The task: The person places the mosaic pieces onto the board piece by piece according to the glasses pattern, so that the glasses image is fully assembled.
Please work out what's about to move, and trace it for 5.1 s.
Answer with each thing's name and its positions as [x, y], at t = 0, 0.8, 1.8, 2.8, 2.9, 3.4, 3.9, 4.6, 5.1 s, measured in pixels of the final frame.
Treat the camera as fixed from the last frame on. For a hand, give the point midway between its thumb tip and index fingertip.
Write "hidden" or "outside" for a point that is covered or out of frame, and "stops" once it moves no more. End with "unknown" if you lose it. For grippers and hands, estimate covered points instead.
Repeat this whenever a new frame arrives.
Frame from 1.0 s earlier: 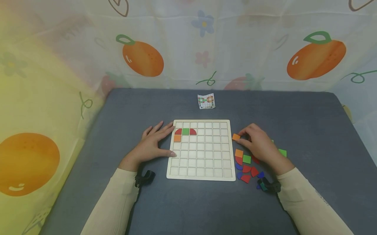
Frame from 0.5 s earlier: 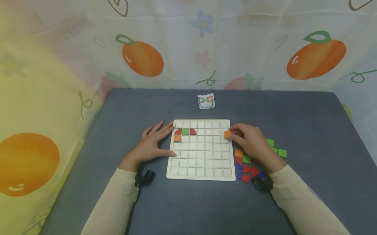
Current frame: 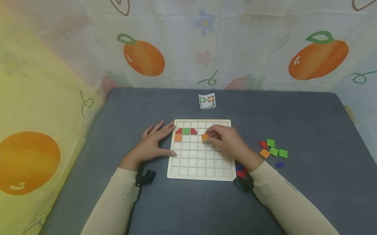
orange square tile: [205, 138] [193, 138] stops
right hand: [202, 138] [190, 138] [187, 136] [187, 133] [188, 130] [204, 119] [239, 117] [256, 123] [258, 135]

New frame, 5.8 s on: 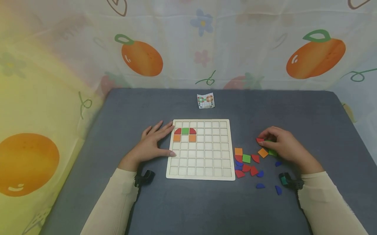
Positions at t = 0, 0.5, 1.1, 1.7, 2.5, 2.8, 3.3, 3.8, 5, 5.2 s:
red quarter-circle tile: [260, 140] [249, 135] [213, 142] [183, 144] [176, 144] stops
right hand: [254, 141] [243, 136] [210, 143] [182, 143] [172, 143] [173, 143] [173, 143] [181, 133] [249, 123] [258, 124]

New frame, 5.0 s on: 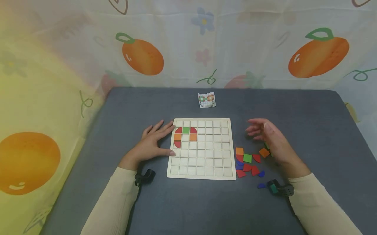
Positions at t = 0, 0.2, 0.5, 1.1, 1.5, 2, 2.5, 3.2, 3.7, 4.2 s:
green square tile: [270, 145] [270, 145] [270, 145] [270, 145] [270, 138] [252, 138] [234, 139] [203, 140] [189, 144] [184, 145]
right hand: [250, 123] [260, 124] [266, 129] [263, 144] [260, 138] [248, 136] [231, 140] [200, 141] [186, 145] [182, 146]

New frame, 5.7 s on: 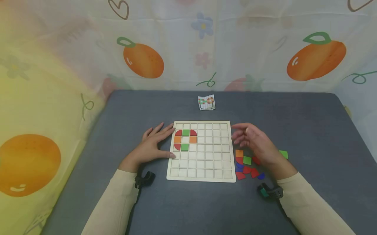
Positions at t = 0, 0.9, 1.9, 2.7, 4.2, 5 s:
red quarter-circle tile: [239, 160] [239, 160] [239, 161] [244, 151] [236, 145] [201, 146]
orange square tile: [239, 153] [239, 153] [239, 155] [242, 145] hidden [242, 143]
right hand: [234, 129] [242, 144] [236, 159] [241, 149] [232, 144] [198, 146]

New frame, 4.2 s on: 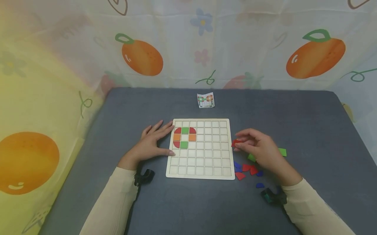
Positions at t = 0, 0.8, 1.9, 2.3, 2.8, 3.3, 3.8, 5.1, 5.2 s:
red quarter-circle tile: [236, 143] [200, 143] [191, 144] stops
right hand: [232, 142] [197, 144] [189, 144] [188, 144] [186, 140] [197, 130] [226, 124] [247, 153] [247, 153]

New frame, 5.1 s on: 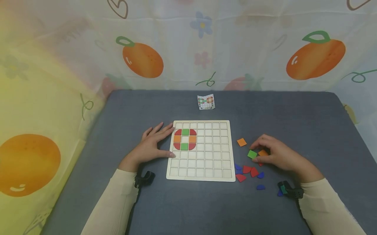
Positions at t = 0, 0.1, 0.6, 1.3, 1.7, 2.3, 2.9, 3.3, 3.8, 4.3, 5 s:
green square tile: [252, 155] [252, 154] [249, 148] [244, 141] [232, 140] [210, 139] [202, 138] stops
right hand: [247, 155] [247, 154] [244, 150] [239, 142] [229, 142] [205, 141] [197, 140] [194, 138] [199, 130] [221, 123] [250, 122]

